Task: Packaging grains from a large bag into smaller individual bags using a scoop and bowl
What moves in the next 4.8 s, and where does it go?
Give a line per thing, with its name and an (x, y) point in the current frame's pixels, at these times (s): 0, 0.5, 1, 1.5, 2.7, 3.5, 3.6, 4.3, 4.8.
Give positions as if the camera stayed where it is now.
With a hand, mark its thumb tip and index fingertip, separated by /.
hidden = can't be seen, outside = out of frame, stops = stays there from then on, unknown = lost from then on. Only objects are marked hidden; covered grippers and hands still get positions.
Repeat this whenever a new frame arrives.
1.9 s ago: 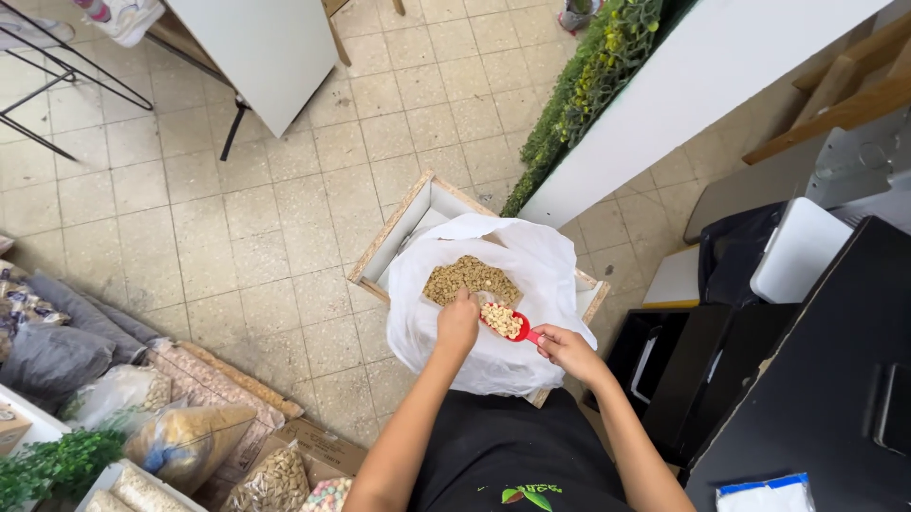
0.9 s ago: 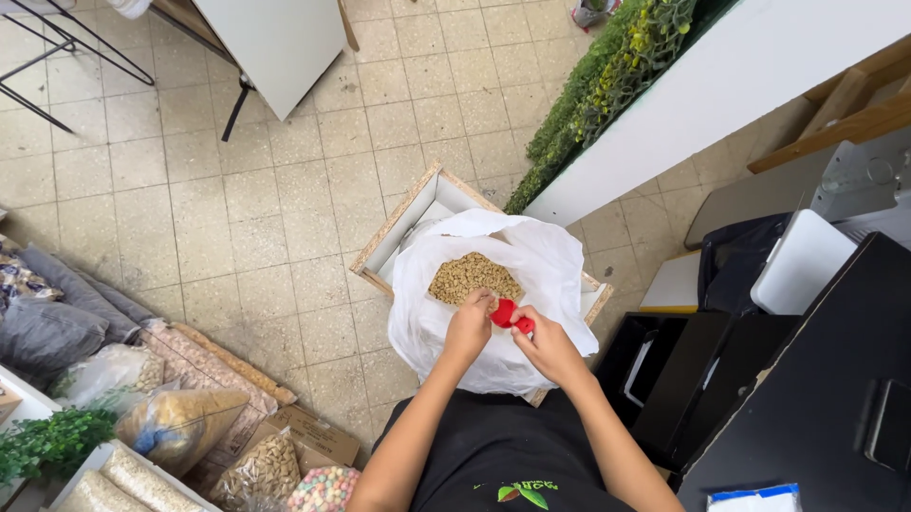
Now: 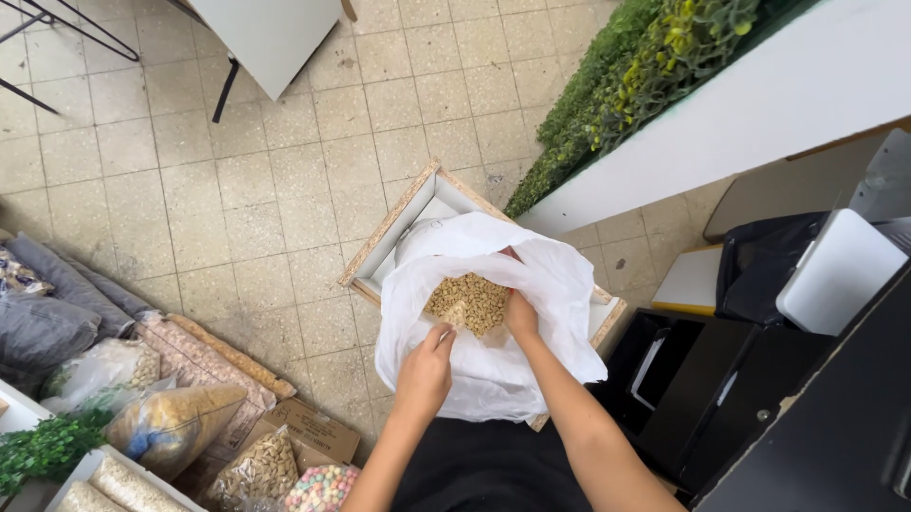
red plastic scoop: (483, 317) (474, 303) (498, 326) (508, 349) (512, 348) (519, 315) (516, 318) (525, 315) (482, 301)
small clear bag of grains: (455, 316) (458, 313) (459, 321) (485, 335) (496, 339) (496, 357) (493, 359) (496, 348) (478, 342)
left hand: (441, 357)/(453, 335) (440, 359)/(453, 335) (442, 351)/(455, 322) (473, 335)/(484, 314) (487, 343)/(502, 326) (492, 372)/(505, 351) (488, 373)/(501, 353) (479, 361)/(476, 356) (469, 379)/(471, 365)
right hand: (508, 298)/(506, 280) (482, 312)/(476, 294) (516, 338)/(508, 321) (538, 365)/(524, 343) (524, 351)/(530, 346) (503, 352)/(517, 356) (503, 355)/(516, 355) (500, 354)/(509, 350) (501, 312)/(509, 332)

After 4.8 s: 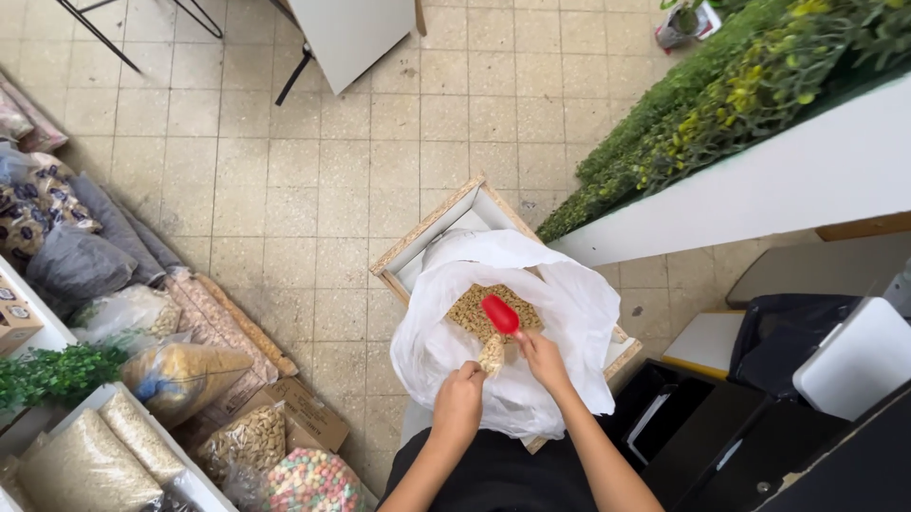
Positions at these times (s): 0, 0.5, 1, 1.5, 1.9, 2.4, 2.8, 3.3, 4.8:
red plastic scoop: (501, 316) (473, 298) (475, 319) (528, 343) (527, 368) (521, 373) (526, 371) (542, 371) (517, 349)
small clear bag of grains: (491, 354) (497, 353) (490, 357) (486, 346) (503, 353) (505, 361) (509, 358) (509, 359) (519, 383)
left hand: (476, 388)/(481, 374) (477, 396)/(493, 371) (465, 391)/(482, 366) (465, 361)/(480, 337) (492, 350)/(504, 328) (496, 353)/(513, 341) (497, 354)/(514, 343) (496, 351)/(514, 337) (511, 355)/(525, 332)
right hand: (518, 330)/(522, 351) (480, 315)/(470, 297) (489, 330)/(481, 324) (544, 369)/(528, 368) (551, 394)/(537, 395) (538, 391)/(533, 371) (536, 380)/(533, 369) (561, 381)/(555, 375) (499, 364)/(506, 351)

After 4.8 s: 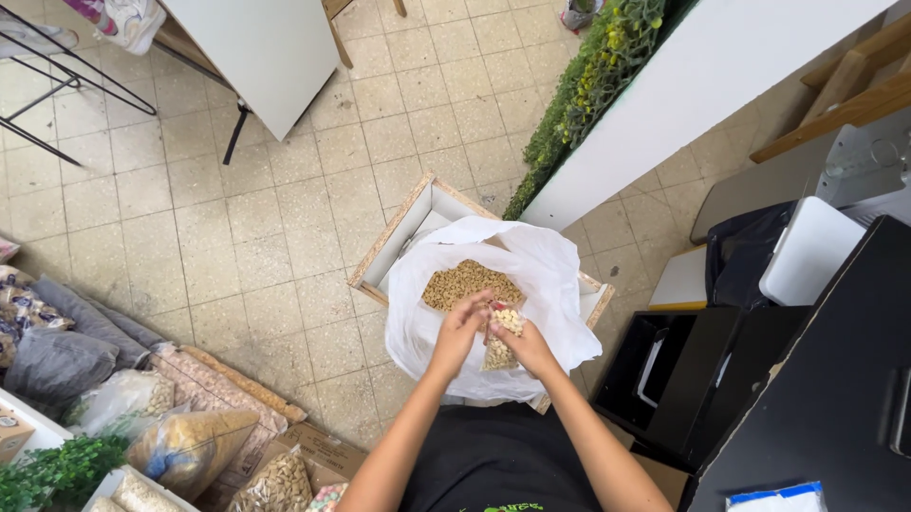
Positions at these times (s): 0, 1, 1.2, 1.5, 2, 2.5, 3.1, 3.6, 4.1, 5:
small clear bag of grains: (501, 338) (486, 350) (488, 353) (487, 356) (485, 354) (485, 355) (485, 347) (496, 329) (507, 326) (486, 347)
left hand: (485, 313)/(493, 290) (467, 328)/(477, 326) (474, 335)/(479, 323) (471, 332)/(476, 321) (471, 331)/(471, 328) (467, 326)/(473, 329) (488, 337)/(475, 313) (511, 352)/(500, 312) (509, 353)/(501, 309) (474, 325)/(484, 335)
right hand: (480, 328)/(485, 317) (479, 338)/(479, 315) (489, 329)/(486, 317) (485, 333)/(482, 319) (483, 338)/(480, 320) (482, 328)/(477, 316) (490, 317)/(483, 317) (514, 321)/(507, 317) (506, 335)/(510, 304) (489, 325)/(485, 315)

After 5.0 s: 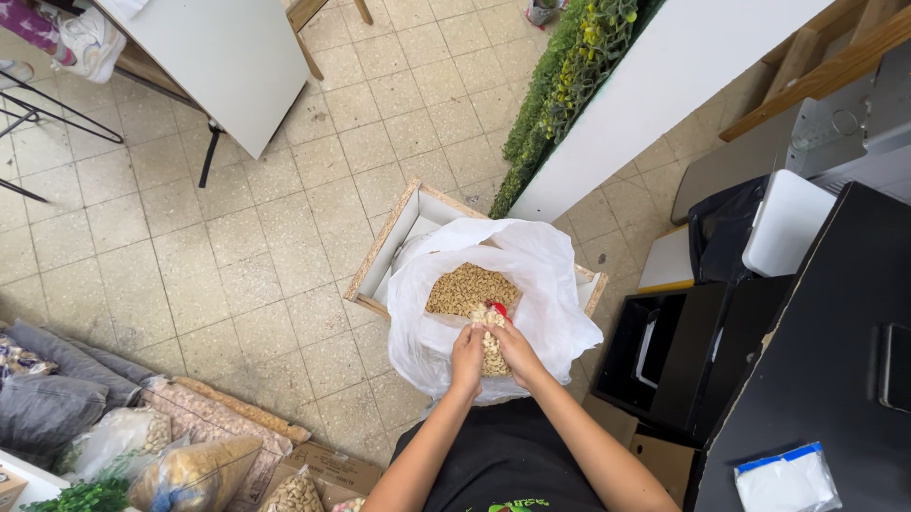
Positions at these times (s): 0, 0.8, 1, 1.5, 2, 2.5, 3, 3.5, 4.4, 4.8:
small clear bag of grains: (491, 343) (491, 343) (494, 341) (495, 342) (500, 336) (549, 341) (670, 417) outside outside outside
left hand: (478, 323)/(488, 331) (472, 322)/(482, 325) (478, 320)/(489, 323) (480, 319)/(491, 323) (512, 344)/(504, 307) (542, 364)/(548, 328) (648, 401)/(652, 378) outside outside/(710, 506) outside
right hand: (491, 322)/(485, 312) (499, 316)/(492, 323) (505, 308)/(498, 311) (496, 310)/(494, 314) (516, 309)/(511, 310) (529, 364)/(539, 304) (637, 424)/(674, 396) outside outside outside

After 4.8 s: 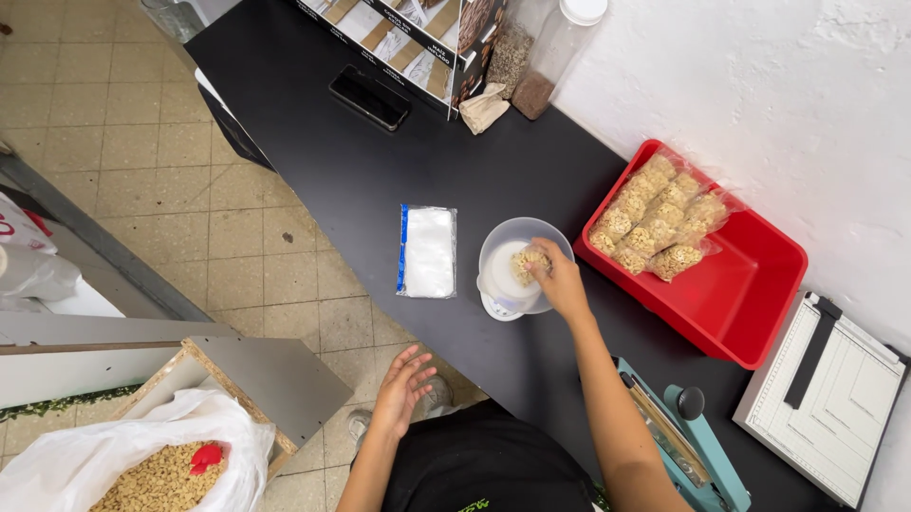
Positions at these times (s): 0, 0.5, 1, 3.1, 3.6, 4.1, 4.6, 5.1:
red plastic scoop: (206, 457) (206, 457) (206, 457) (206, 457) (206, 457) (227, 457) (227, 467) (195, 497)
small clear bag of grains: (530, 265) (531, 262) (530, 265) (488, 287) hidden hidden hidden hidden
left hand: (416, 361)/(417, 346) (415, 361)/(417, 346) (410, 363)/(412, 348) (131, 162)/(155, 185) unknown
right hand: (526, 263)/(532, 240) (527, 264)/(537, 237) (522, 276)/(536, 238) (491, 277)/(487, 268) (221, 393)/(215, 388) (223, 492)/(239, 459) (227, 475)/(239, 455) (199, 507)/(180, 490)

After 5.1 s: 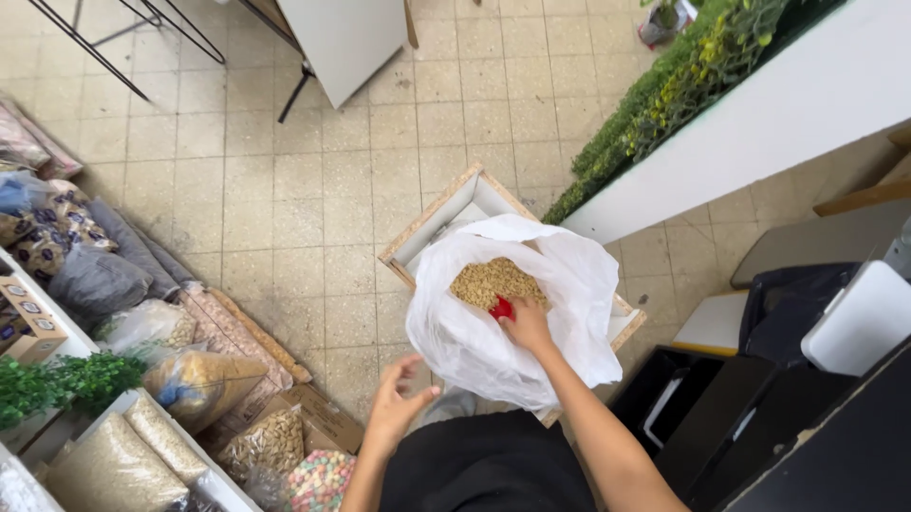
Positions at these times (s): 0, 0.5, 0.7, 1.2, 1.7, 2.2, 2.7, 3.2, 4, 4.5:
red plastic scoop: (501, 309) (501, 350) (501, 350) (510, 316) (509, 307) (525, 332) (539, 330) (542, 335) (554, 340) (601, 366)
left hand: (437, 389)/(422, 357) (507, 445)/(481, 330) (488, 421)/(460, 322) (352, 382)/(353, 376) (351, 388)/(353, 382) (399, 319)/(396, 304) (190, 332)/(203, 316) (386, 396)/(394, 398) (421, 382)/(423, 380) (424, 401)/(421, 401)
right hand: (497, 316)/(508, 295) (588, 433)/(592, 307) (601, 416)/(591, 308) (513, 331)/(523, 330) (522, 326)/(517, 323) (537, 357)/(536, 354) (552, 356)/(550, 352) (556, 358)/(553, 355) (567, 366)/(567, 359) (605, 400)/(608, 390)

